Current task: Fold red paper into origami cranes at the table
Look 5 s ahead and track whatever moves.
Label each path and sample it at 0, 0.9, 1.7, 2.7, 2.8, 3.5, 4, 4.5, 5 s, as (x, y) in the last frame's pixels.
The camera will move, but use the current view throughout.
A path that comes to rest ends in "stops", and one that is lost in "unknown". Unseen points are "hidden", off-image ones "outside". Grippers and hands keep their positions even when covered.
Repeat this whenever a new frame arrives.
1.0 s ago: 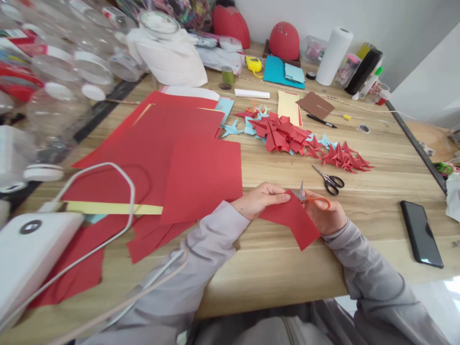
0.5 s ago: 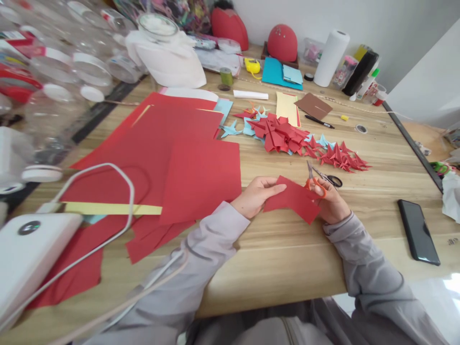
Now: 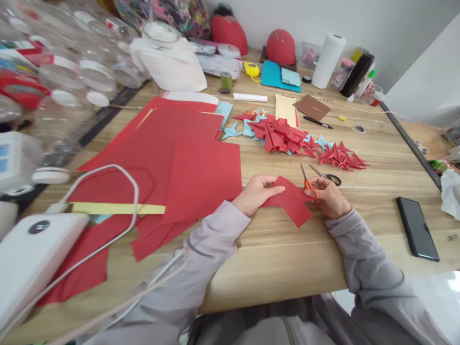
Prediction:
red folded paper triangle: (277, 198) (286, 193) (285, 170) (281, 165) (279, 164) (282, 168) (285, 171) stops
red paper strip: (293, 202) hidden (184, 229) stops

